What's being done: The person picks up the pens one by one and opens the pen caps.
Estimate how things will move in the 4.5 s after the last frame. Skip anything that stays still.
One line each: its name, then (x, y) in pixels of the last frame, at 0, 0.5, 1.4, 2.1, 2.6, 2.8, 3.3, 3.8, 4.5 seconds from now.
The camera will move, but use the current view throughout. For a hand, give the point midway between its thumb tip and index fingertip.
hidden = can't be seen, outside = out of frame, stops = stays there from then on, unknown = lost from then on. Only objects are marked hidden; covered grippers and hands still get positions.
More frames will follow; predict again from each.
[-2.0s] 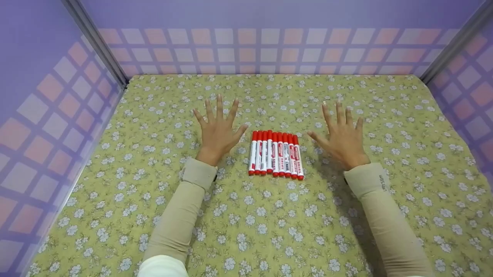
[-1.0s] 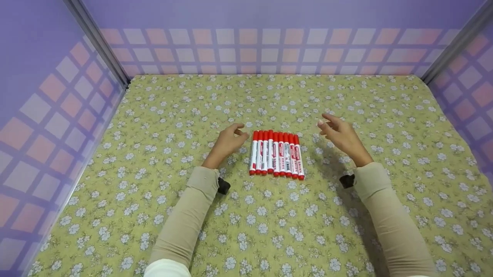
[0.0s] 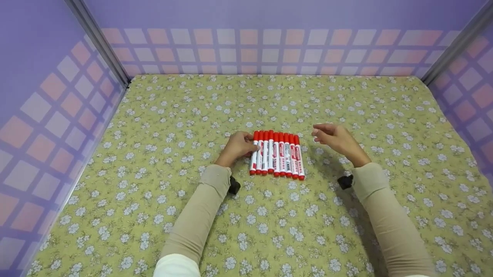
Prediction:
white marker pen with red end: (253, 154) (254, 154) (250, 154) (250, 146) (266, 138) (270, 137) (277, 137) (278, 139) (280, 142)
red marker cap: (256, 135) (256, 136) (257, 134) (266, 129) (278, 133) (283, 134) (288, 136) (291, 138) (293, 142)
left hand: (254, 141) (254, 141) (252, 142) (256, 134) (266, 134) (270, 134) (277, 135) (281, 136) (284, 142)
right hand: (311, 126) (310, 128) (310, 128) (305, 127) (300, 126) (297, 127) (289, 129) (284, 135) (284, 141)

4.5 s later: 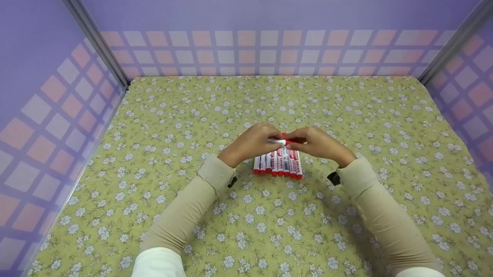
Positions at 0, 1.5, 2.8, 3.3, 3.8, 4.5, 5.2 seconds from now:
white marker pen with red end: (277, 142) (277, 142) (278, 140) (273, 139) (252, 133) (213, 122) (190, 125)
left hand: (281, 141) (281, 142) (279, 141) (274, 139) (255, 131) (216, 119) (193, 120)

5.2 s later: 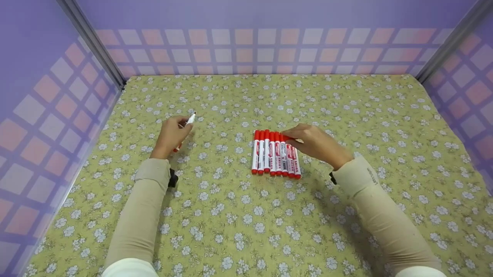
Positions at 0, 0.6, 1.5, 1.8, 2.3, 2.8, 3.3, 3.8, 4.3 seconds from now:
white marker pen with red end: (187, 125) (175, 127) (170, 133) (170, 134) (169, 132) (167, 138) (164, 145) stops
red marker cap: (287, 138) (287, 138) (287, 139) (287, 139) (289, 139) (294, 135) (302, 131) (317, 122) (336, 118)
left hand: (190, 120) (176, 124) (169, 133) (169, 132) (168, 129) (176, 124) (203, 125) (234, 137) (258, 154)
right hand: (279, 138) (280, 138) (281, 140) (281, 139) (282, 139) (286, 136) (293, 131) (308, 121) (329, 115)

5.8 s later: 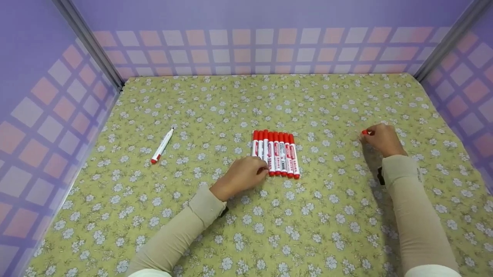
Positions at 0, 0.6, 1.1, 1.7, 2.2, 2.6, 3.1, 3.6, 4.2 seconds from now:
left hand: (266, 169) (265, 171) (264, 168) (254, 150) (251, 146) (253, 147) (253, 147) (253, 148) (249, 145)
right hand: (359, 132) (358, 134) (359, 127) (347, 122) (330, 121) (323, 123) (319, 124) (316, 124) (314, 125)

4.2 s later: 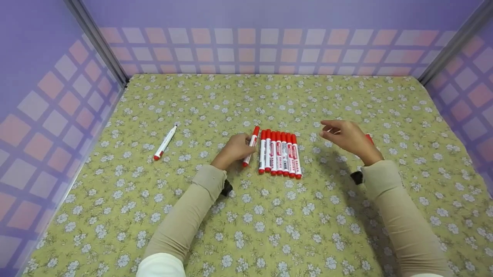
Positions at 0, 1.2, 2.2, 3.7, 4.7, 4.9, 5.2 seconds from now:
white marker pen with red end: (251, 147) (259, 136) (273, 141) (277, 147) stops
red marker cap: (257, 131) (271, 130) (288, 140) (286, 146) stops
left hand: (251, 144) (259, 134) (277, 140) (277, 146) stops
right hand: (317, 125) (305, 127) (289, 133) (281, 147) stops

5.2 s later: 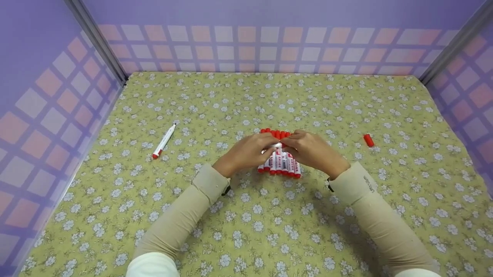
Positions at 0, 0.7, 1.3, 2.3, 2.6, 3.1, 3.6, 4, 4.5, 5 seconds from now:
white marker pen with red end: (276, 145) (267, 144) (238, 133) (192, 121) (179, 123) (165, 129) (163, 134) stops
left hand: (276, 144) (265, 143) (240, 131) (190, 119) (178, 120) (164, 124) (161, 129) (161, 129) (161, 129) (161, 125)

